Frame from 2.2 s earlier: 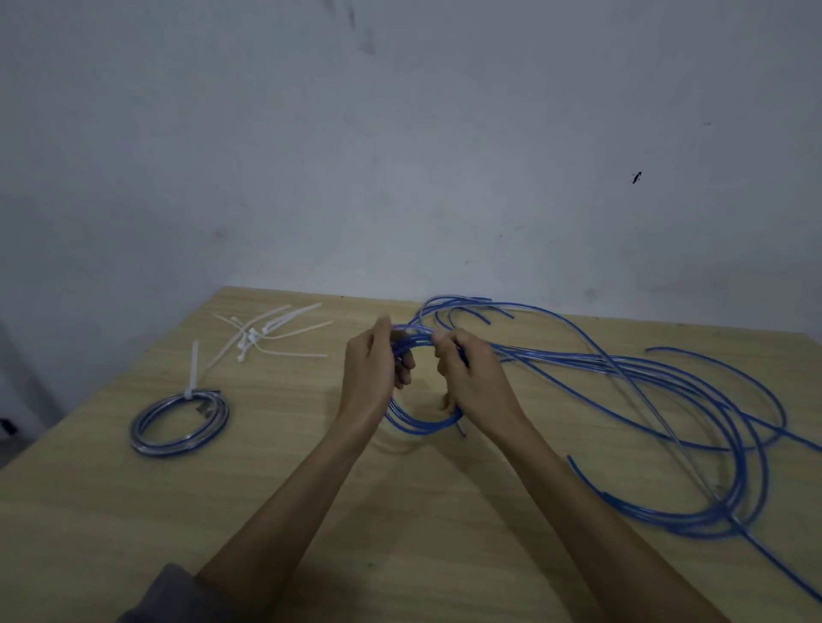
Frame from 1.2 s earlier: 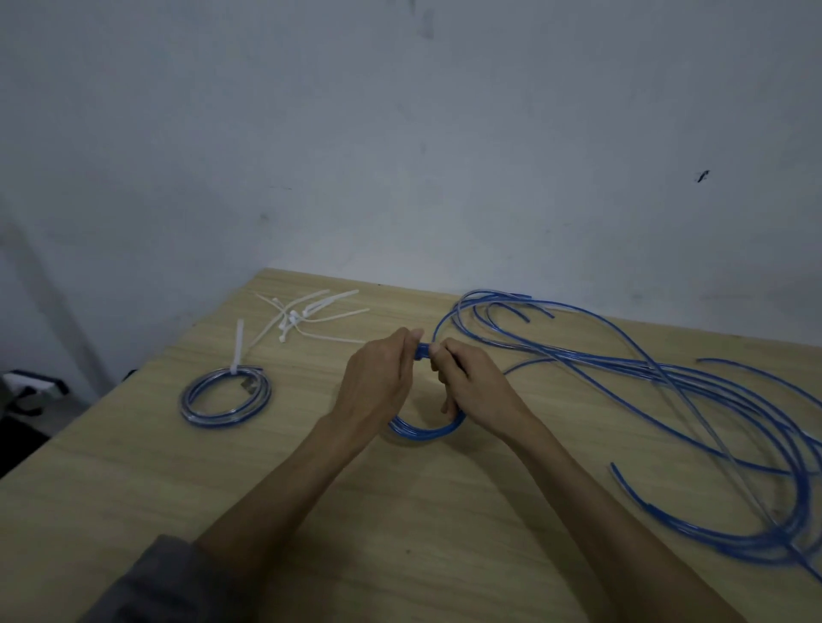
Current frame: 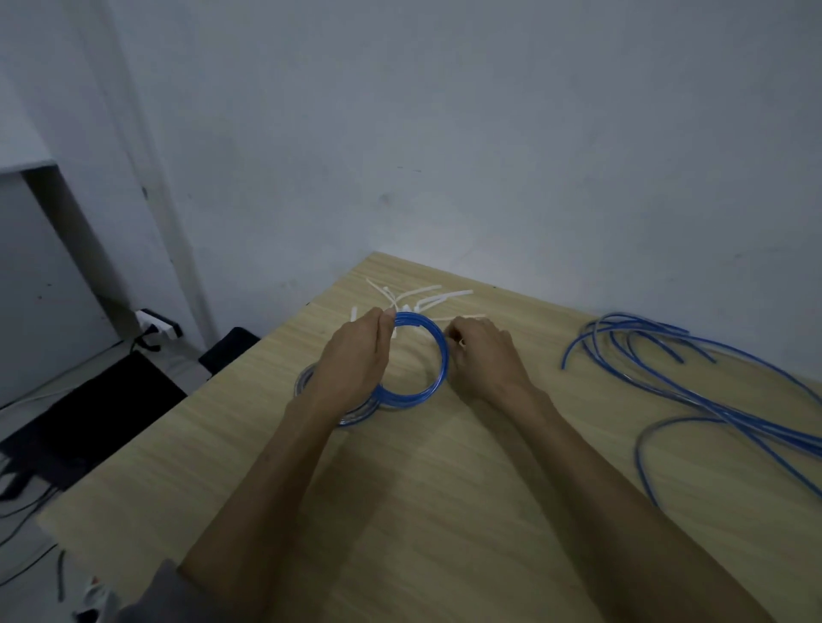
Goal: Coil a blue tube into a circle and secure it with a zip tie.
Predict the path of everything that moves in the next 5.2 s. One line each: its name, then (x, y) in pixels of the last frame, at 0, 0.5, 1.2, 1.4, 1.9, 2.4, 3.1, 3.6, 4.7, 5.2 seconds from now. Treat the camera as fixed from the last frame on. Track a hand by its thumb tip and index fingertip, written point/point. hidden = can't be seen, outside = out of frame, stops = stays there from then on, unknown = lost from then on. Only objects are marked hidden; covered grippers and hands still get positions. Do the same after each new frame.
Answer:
blue tube coil: (410, 360) (469, 347) (520, 406) (524, 407) (534, 409) (555, 420) (555, 421) (578, 446) (596, 477) (612, 490)
white zip tie: hidden (485, 359) (523, 369) (533, 376) (543, 354) (566, 367) (565, 367) (603, 388) (608, 398) (621, 403)
left hand: (389, 308)/(384, 342) (431, 307)/(448, 343) (502, 354)/(511, 389) (506, 355)/(518, 379) (512, 353)/(535, 360) (540, 360)/(563, 365) (542, 363)/(562, 362) (580, 381)/(600, 389) (595, 400)/(626, 414) (622, 410)/(630, 448)
right hand: (451, 337)/(446, 346) (517, 370)/(519, 370) (547, 416)/(547, 404) (538, 396)/(545, 394) (562, 369)/(545, 373) (579, 366)/(580, 388) (579, 367)/(572, 387) (600, 361)/(594, 380) (623, 338)/(616, 356) (635, 339)/(627, 353)

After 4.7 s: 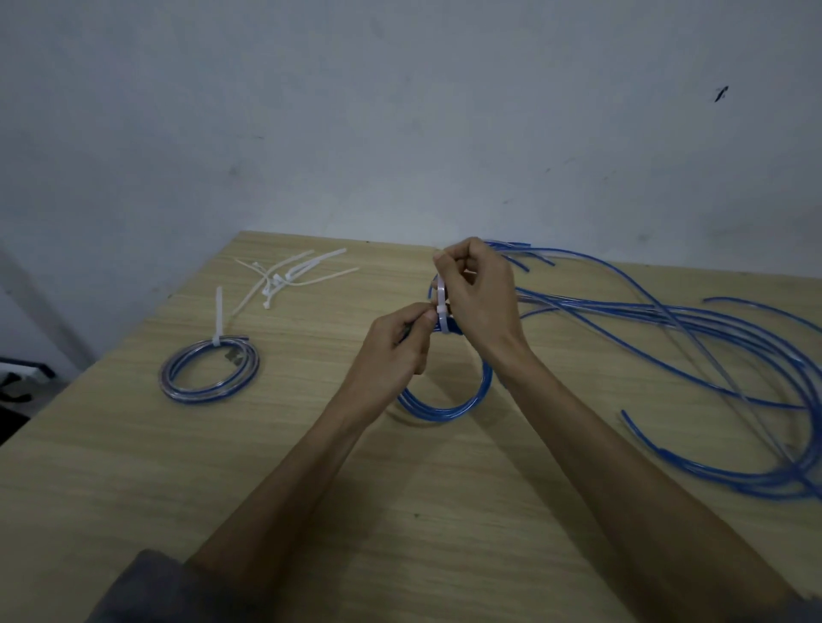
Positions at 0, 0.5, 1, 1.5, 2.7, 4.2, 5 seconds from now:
blue tube coil: (443, 372) (452, 377) (447, 376) (339, 327) (96, 448) hidden hidden
white zip tie: (442, 306) (453, 307) (449, 298) (321, 260) hidden hidden hidden
long blue tube: (665, 310) (665, 310) (665, 310) (665, 310) (665, 310) (665, 310) (817, 331)
left hand: (431, 309)/(457, 314) (448, 311)/(460, 340) (450, 315)/(465, 327) (313, 266)/(326, 301) (184, 340)/(181, 351) (531, 366)/(520, 368) (528, 321)/(541, 282)
right hand: (441, 252)/(442, 269) (455, 251)/(453, 265) (450, 249)/(449, 264) (371, 286)/(362, 305) (237, 368)/(246, 371) (594, 374)/(606, 364) (626, 340)/(606, 321)

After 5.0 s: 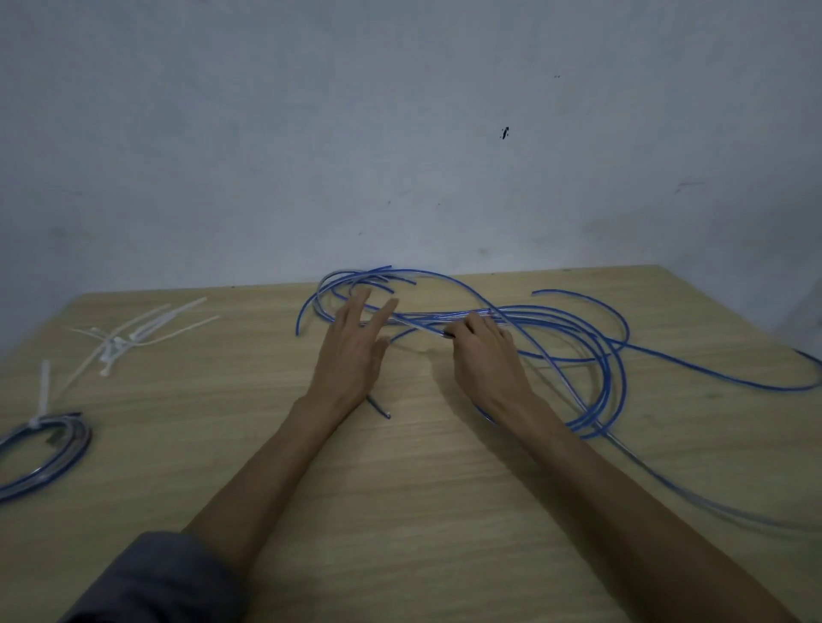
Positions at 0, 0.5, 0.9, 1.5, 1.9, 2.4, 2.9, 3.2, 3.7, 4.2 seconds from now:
long blue tube: (503, 319) (499, 312) (455, 260) (418, 258) (404, 250) (388, 194) (369, 190) (368, 195) (402, 207) (337, 257)
left hand: (383, 340)/(388, 304) (392, 345)/(396, 327) (411, 271)/(437, 222) (343, 245)/(341, 249) (288, 255)/(278, 258) (273, 208)/(263, 222) (311, 133)/(314, 138) (337, 162)/(346, 175) (361, 274)/(374, 253) (360, 310)/(368, 329)
right hand: (465, 343)/(448, 329) (521, 337)/(514, 329) (473, 277)/(466, 263) (482, 279)/(471, 263) (529, 254)/(521, 237) (478, 288)/(479, 272) (367, 273)/(372, 275) (357, 285)/(371, 277) (385, 293)/(399, 291) (395, 282)/(384, 295)

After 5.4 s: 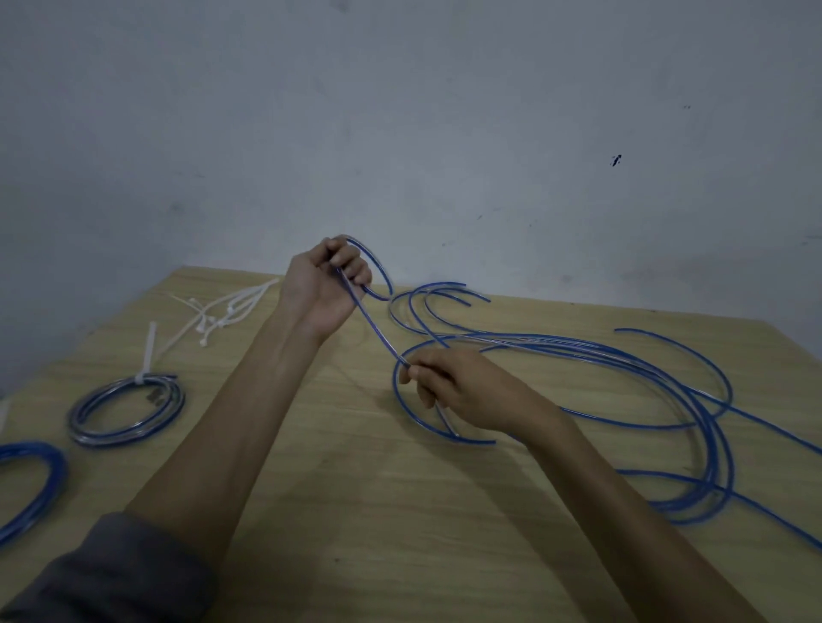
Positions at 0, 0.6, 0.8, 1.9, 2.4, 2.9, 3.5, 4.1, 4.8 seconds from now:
long blue tube: (374, 325) (481, 345) (455, 320) (399, 267) (400, 273) (401, 274) (365, 252) (396, 249) (414, 290)
left hand: (343, 246)/(336, 250) (474, 347)/(446, 356) (472, 362)/(446, 389) (434, 274)/(450, 279) (436, 296)/(447, 298) (433, 298)/(443, 301) (390, 218)/(418, 251) (373, 200)/(341, 226) (453, 305)/(419, 338)
right hand: (413, 366)/(406, 387) (485, 334)/(483, 335) (499, 307)/(495, 305) (470, 274)/(458, 263) (484, 263)/(471, 252) (492, 260)/(479, 247) (427, 286)/(418, 277) (435, 340)/(453, 363) (494, 295)/(475, 269)

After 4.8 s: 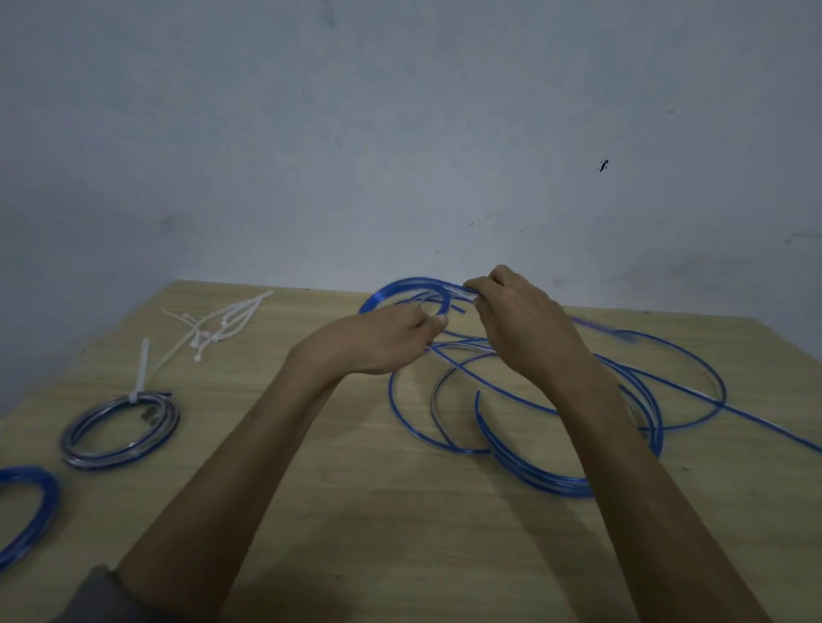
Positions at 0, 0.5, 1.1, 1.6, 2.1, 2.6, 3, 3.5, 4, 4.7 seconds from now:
long blue tube: (407, 301) (368, 279) (376, 303) (395, 317) (394, 344) (331, 365) (258, 362) (205, 363) (168, 361) (204, 357)
left hand: (446, 315)/(414, 348) (399, 245)/(427, 276) (376, 248)/(395, 255) (394, 267)/(421, 271) (404, 291)/(401, 319) (332, 308)/(331, 342) (244, 308)/(243, 344) (189, 309)/(192, 343) (145, 309)/(147, 346) (175, 311)/(183, 341)
right hand: (487, 303)/(467, 277) (422, 295)/(411, 266) (418, 302)/(417, 280) (437, 300)/(418, 317) (427, 305)/(412, 312) (352, 313)/(334, 336) (287, 322)/(280, 310) (225, 318)/(211, 313) (224, 323)/(231, 334) (232, 285)/(234, 292)

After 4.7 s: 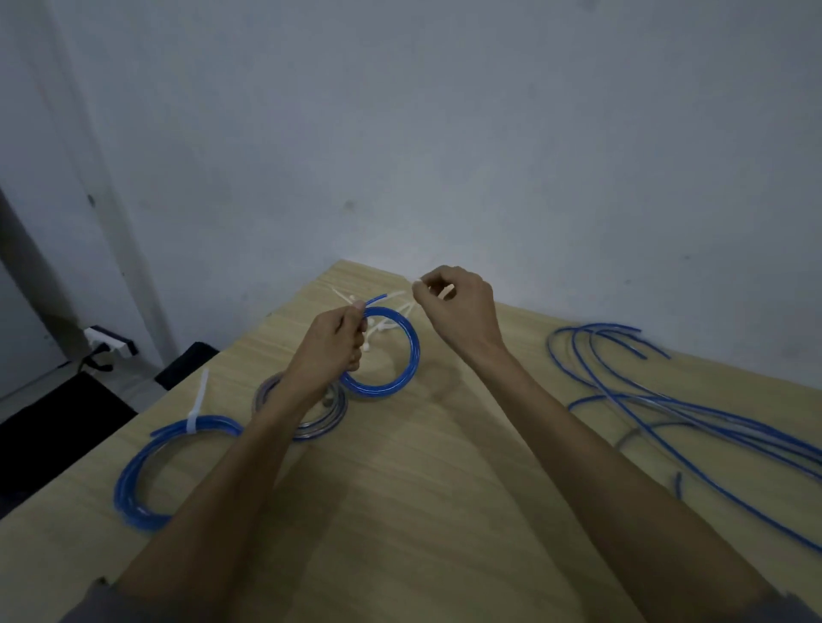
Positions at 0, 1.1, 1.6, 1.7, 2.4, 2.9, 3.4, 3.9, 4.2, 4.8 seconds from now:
long blue tube: (378, 351) (522, 388) (539, 424) (542, 427) (572, 440) (583, 443) (583, 446) (596, 457) (608, 466) (617, 477)
white zip tie: (403, 306) (535, 411) (547, 363) (556, 364) (604, 390) (613, 392) (606, 396) (613, 415) (642, 393) (641, 398)
left hand: (361, 299)/(363, 331) (488, 343)/(503, 372) (538, 364)/(548, 384) (548, 367)/(551, 373) (585, 370)/(588, 372) (602, 380)/(608, 373) (597, 377)/(606, 376) (614, 391)/(616, 395) (620, 399)/(626, 410) (647, 405)/(646, 402)
right hand: (419, 284)/(417, 290) (562, 439)/(565, 437) (582, 414)/(573, 418) (581, 410)/(576, 405) (634, 364)/(615, 356) (624, 365)/(604, 361) (611, 378)/(608, 373) (620, 382)/(614, 385) (670, 347)/(661, 352) (655, 353)/(646, 358)

